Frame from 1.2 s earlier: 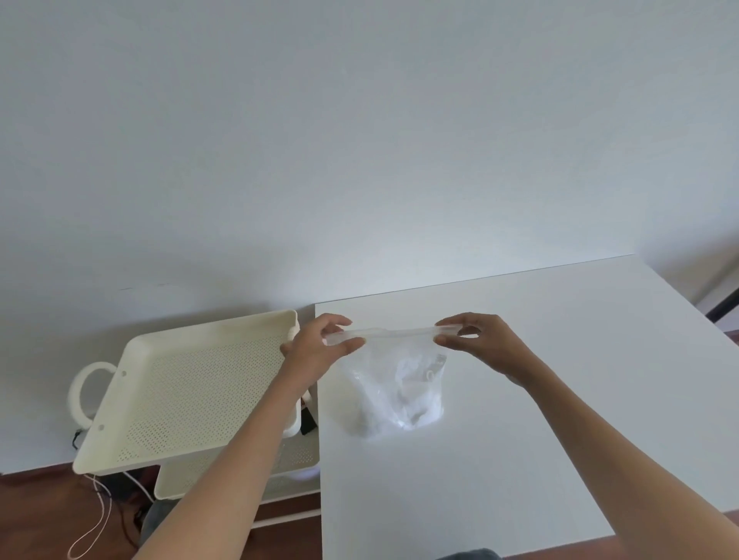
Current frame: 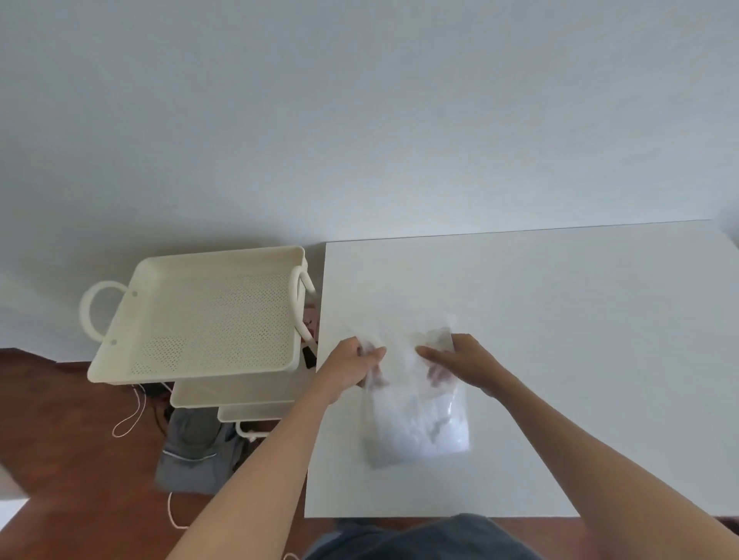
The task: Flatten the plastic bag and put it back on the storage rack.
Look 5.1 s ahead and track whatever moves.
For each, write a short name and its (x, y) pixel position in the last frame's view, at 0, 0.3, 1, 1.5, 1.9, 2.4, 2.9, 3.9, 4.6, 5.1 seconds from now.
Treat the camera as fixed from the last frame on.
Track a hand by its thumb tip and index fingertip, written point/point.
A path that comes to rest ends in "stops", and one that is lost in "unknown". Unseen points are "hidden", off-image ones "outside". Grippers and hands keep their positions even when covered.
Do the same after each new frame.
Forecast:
clear plastic zip bag with white contents: (412, 395) (412, 407) (407, 401) (409, 400) (408, 402) (411, 401) (415, 397) (388, 344) (251, 219) (218, 284)
left hand: (383, 347)/(370, 358) (382, 363)/(355, 348) (401, 364)/(395, 339) (399, 367)/(392, 339) (394, 368)/(391, 341) (390, 369)/(372, 339) (388, 394)/(367, 370) (386, 355)/(366, 332) (246, 242)/(229, 222) (208, 306)/(201, 290)
right hand: (418, 348)/(427, 366) (425, 353)/(451, 350) (413, 370)/(415, 344) (411, 369)/(416, 343) (404, 368)/(409, 342) (428, 364)/(433, 337) (448, 390)/(460, 362) (396, 364)/(414, 327) (258, 248)/(281, 212) (217, 308)/(239, 280)

